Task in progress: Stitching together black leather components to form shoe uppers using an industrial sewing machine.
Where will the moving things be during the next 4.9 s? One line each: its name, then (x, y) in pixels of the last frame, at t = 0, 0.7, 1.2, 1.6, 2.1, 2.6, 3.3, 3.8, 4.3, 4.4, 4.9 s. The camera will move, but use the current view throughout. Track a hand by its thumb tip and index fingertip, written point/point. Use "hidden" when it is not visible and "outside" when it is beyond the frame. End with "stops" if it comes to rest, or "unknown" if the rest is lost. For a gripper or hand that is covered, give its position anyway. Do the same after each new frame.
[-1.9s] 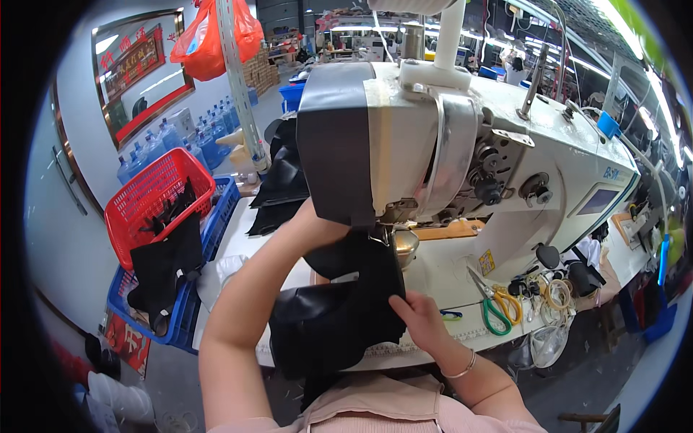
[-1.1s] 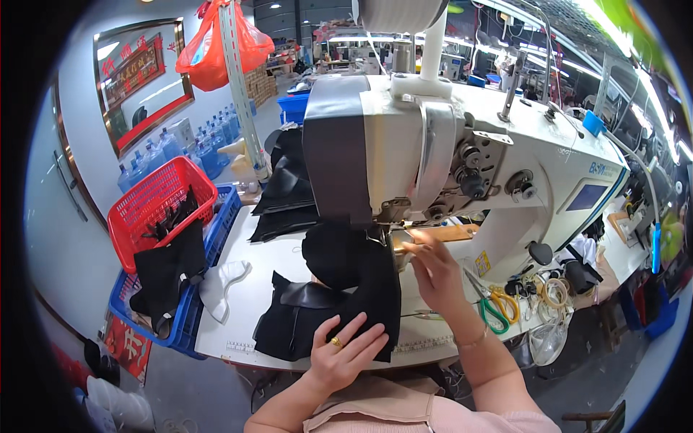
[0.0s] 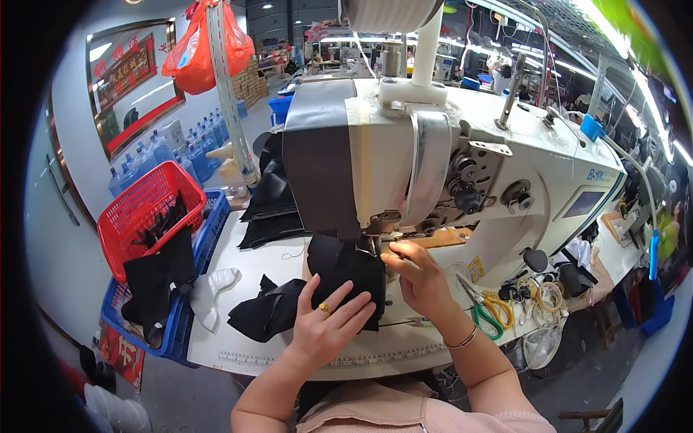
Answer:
black leather shoe upper: (323, 284) (320, 280) (324, 281) (325, 281) (316, 284) (311, 287) (307, 283) (259, 258) (281, 324) (286, 324) (314, 324)
left hand: (358, 316)/(369, 306) (353, 298)/(371, 288) (358, 297)/(372, 287) (358, 298)/(373, 286) (357, 299)/(374, 286) (357, 297)/(375, 276) (351, 288)/(367, 266) (265, 278)/(279, 259) (286, 345)/(292, 336) (276, 340)/(283, 333) (300, 344)/(309, 331)
right hand: (403, 272)/(387, 257) (403, 272)/(387, 257) (378, 261)/(384, 243) (371, 262)/(384, 242) (375, 293)/(378, 265) (616, 195)/(608, 187) (617, 146)/(610, 152) (631, 188)/(630, 185) (424, 327)/(424, 316) (426, 327)/(423, 316) (447, 302)/(449, 295)

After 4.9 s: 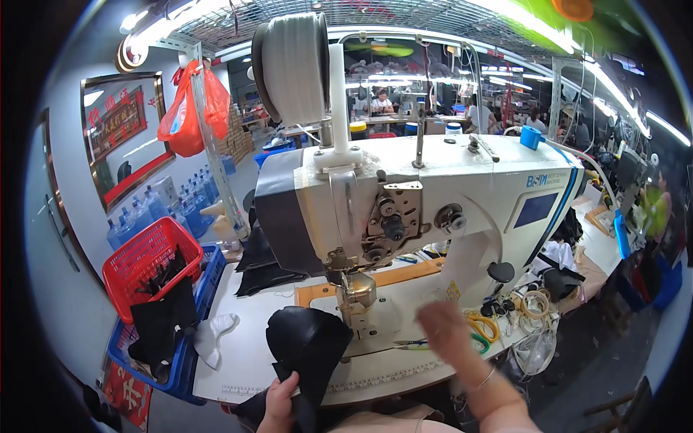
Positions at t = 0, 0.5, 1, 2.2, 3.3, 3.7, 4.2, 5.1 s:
black leather shoe upper: (305, 355) (306, 352) (308, 351) hidden (307, 383) (313, 385) (316, 384) (318, 383)
small thread snips: (412, 344) (412, 344) (412, 344) (368, 351) (350, 341) (329, 341) stops
right hand: (420, 323)/(420, 315) (403, 111)/(413, 111) (413, 67)/(426, 76) (367, 353)/(366, 340) (353, 349)/(355, 323) (347, 355)/(335, 334) stops

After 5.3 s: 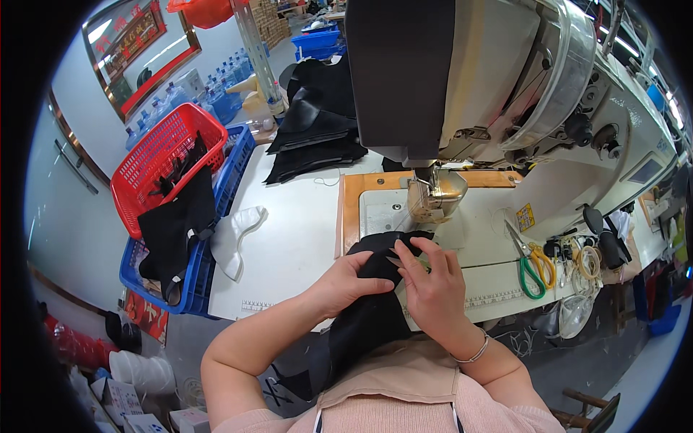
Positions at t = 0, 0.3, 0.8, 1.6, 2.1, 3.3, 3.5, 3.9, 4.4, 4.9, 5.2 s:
black leather shoe upper: (366, 312) (369, 310) (366, 308) (369, 323) (264, 280) (341, 286) (339, 312) (343, 318) (346, 314) (348, 320) (348, 323)
small thread snips: (397, 259) (401, 260) (445, 246) (448, 243) (464, 259) (505, 267) (539, 236) (541, 225) (404, 307) (430, 306) (399, 307)
left hand: (391, 285)/(394, 270) (394, 284)/(395, 270) (396, 290)/(395, 274) (395, 300)/(392, 286) (264, 230)/(257, 216) (365, 334)/(385, 287) (375, 357)/(382, 309) (380, 343)/(382, 311) (383, 328)/(387, 311) (396, 295)/(392, 293) (391, 294)/(390, 292)
right hand: (409, 271)/(401, 245) (414, 276)/(397, 252) (425, 238)/(427, 220) (423, 232)/(419, 234) (449, 244)/(436, 249) (485, 253)/(479, 240) (527, 221)/(523, 209) (531, 213)/(528, 193) (407, 302)/(400, 289) (422, 305)/(427, 286) (403, 314)/(403, 299)

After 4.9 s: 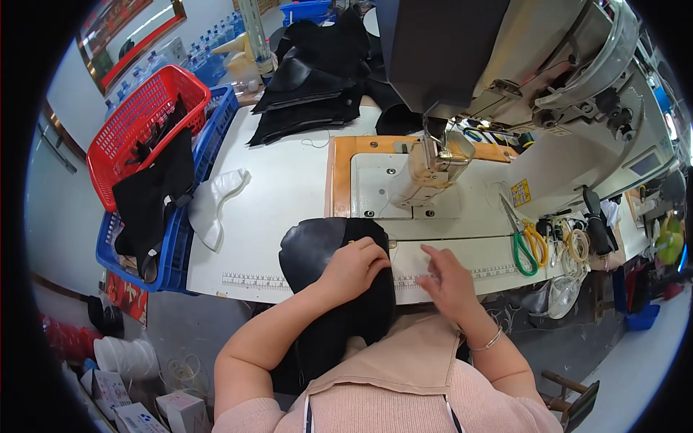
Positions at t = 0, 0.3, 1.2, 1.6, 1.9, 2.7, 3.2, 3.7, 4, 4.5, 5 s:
black leather shoe upper: (338, 292) (337, 296) (367, 235) (387, 222) (387, 217) (393, 213) (393, 215) (391, 216) (390, 218) (398, 236) (383, 227)
small thread snips: (424, 278) (393, 278) (494, 238) stops
left hand: (388, 265)/(384, 263) (383, 264)/(382, 263) (391, 139)/(384, 136) (421, 107)/(422, 84) (419, 93)/(418, 71) (416, 88)/(416, 67) (420, 89)/(419, 68) (424, 92)/(424, 70) (411, 87)/(414, 68) (370, 216)/(376, 162) (392, 289)/(408, 251)
right hand: (416, 277)/(421, 256) (396, 286)/(396, 269) (409, 217)/(400, 211) (459, 172)/(466, 167) (493, 176)/(497, 173) (448, 175)/(449, 148) (450, 176)/(449, 148) (452, 176)/(449, 148) (449, 174)/(448, 146) (449, 199)/(453, 173) (421, 234)/(418, 238)

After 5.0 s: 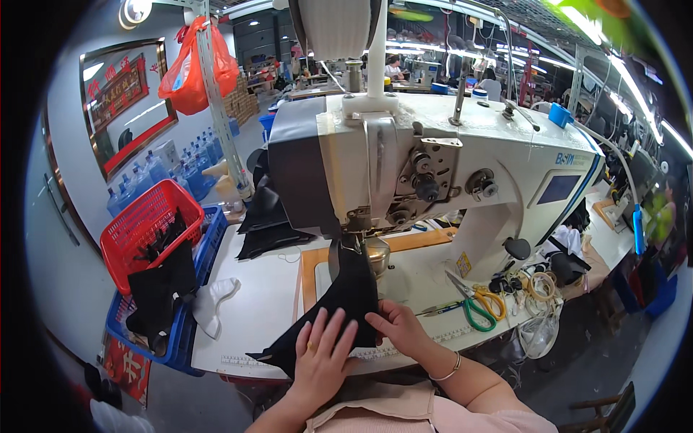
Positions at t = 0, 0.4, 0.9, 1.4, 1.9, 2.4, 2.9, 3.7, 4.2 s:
black leather shoe upper: (334, 314) (335, 311) (335, 310) (334, 303) (320, 302) (309, 294) (305, 295) (294, 294) (292, 295)
left hand: (350, 360)/(350, 328) (345, 330)/(359, 311) (353, 336)/(364, 322) (352, 329)/(362, 312) (346, 312)/(359, 294) (343, 303)/(359, 282) (346, 291)/(360, 270) (348, 281)/(360, 266) (351, 275)/(359, 263)
right hand: (365, 316)/(366, 320) (370, 310)/(368, 310) (382, 266)/(373, 253) (383, 267)/(373, 253) (383, 267)/(372, 252) (384, 268)/(373, 253) (384, 268)/(373, 252) (385, 270)/(374, 255) (396, 263)/(373, 248)

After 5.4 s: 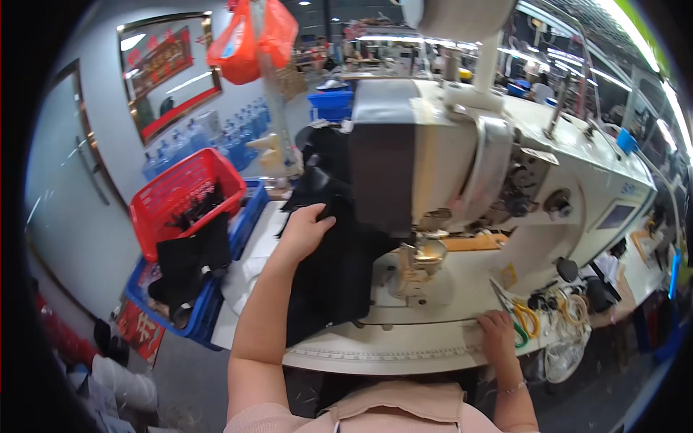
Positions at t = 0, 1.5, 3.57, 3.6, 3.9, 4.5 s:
black leather shoe upper: (330, 271) (359, 350) (314, 348) (313, 348) (311, 352) (308, 357)
small thread snips: hidden (426, 327) (394, 326) (394, 323) (367, 318) (382, 312)
left hand: (334, 223)/(334, 219) (357, 394)/(368, 388) (360, 320)/(362, 312) (358, 317)/(359, 311) (349, 313)/(351, 310) (267, 351)/(271, 337)
right hand: (484, 329)/(481, 319) (425, 328)/(427, 327) (381, 344)/(383, 332) (386, 333)/(388, 318) (372, 327)/(370, 309) (389, 319)/(386, 305)

